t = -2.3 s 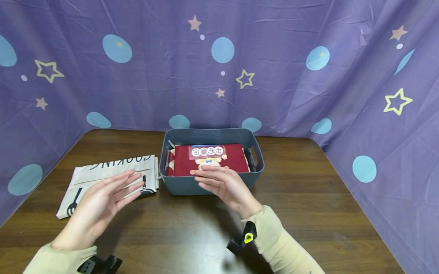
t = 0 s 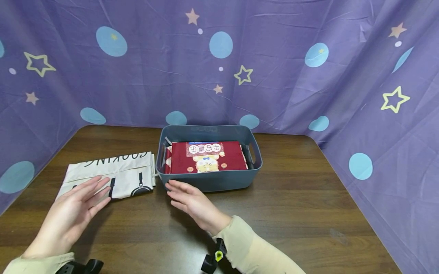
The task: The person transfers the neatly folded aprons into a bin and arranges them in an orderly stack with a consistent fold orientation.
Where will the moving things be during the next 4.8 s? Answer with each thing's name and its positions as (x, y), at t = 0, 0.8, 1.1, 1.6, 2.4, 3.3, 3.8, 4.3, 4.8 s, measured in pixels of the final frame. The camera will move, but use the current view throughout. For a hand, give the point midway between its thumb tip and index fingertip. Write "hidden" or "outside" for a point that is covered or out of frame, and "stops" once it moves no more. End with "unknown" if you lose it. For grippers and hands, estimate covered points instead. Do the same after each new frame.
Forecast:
left hand: (92, 180) (83, 177) (79, 173) (69, 176) (57, 181) (47, 186) unknown
right hand: (164, 187) (153, 190) (149, 192) (147, 190) (143, 189) (141, 188) (140, 189) stops

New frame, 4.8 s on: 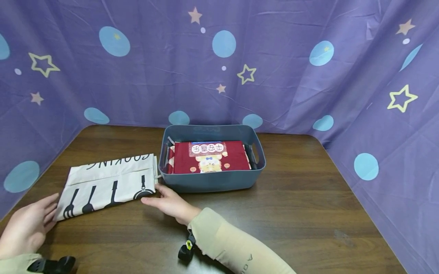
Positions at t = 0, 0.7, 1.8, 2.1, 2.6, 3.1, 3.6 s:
white folded apron with COOKING and utensil print: (109, 181) (106, 184) (107, 185) (105, 189) (102, 192) (103, 195) (101, 198)

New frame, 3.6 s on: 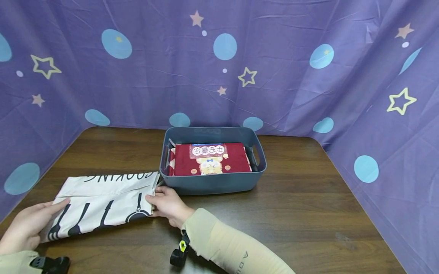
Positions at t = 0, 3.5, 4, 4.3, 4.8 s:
white folded apron with COOKING and utensil print: (102, 200) (108, 182) (115, 180) (119, 178) (132, 177)
right hand: (142, 194) (155, 166) (163, 162) (169, 161) (181, 160)

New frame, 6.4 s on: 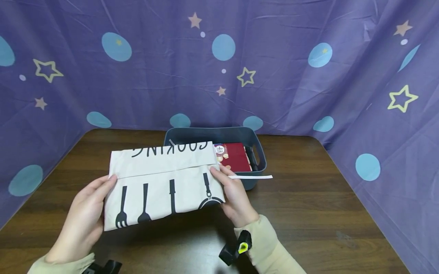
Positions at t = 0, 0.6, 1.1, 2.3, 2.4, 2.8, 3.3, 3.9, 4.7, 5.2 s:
white folded apron with COOKING and utensil print: (163, 181) (174, 179) (183, 178) (203, 174) (205, 174) (208, 175) (211, 173) (209, 168) (209, 159) (211, 155)
left hand: (115, 176) (126, 172) (135, 170) (156, 165) (157, 165) (161, 165) (167, 165) (166, 160) (163, 153) (165, 149)
right hand: (206, 165) (215, 165) (223, 165) (240, 164) (241, 164) (245, 166) (247, 162) (246, 158) (246, 150) (245, 145)

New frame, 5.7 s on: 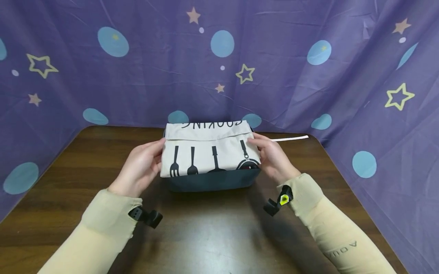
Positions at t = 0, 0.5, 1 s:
left hand: (164, 139) (164, 131) (165, 129)

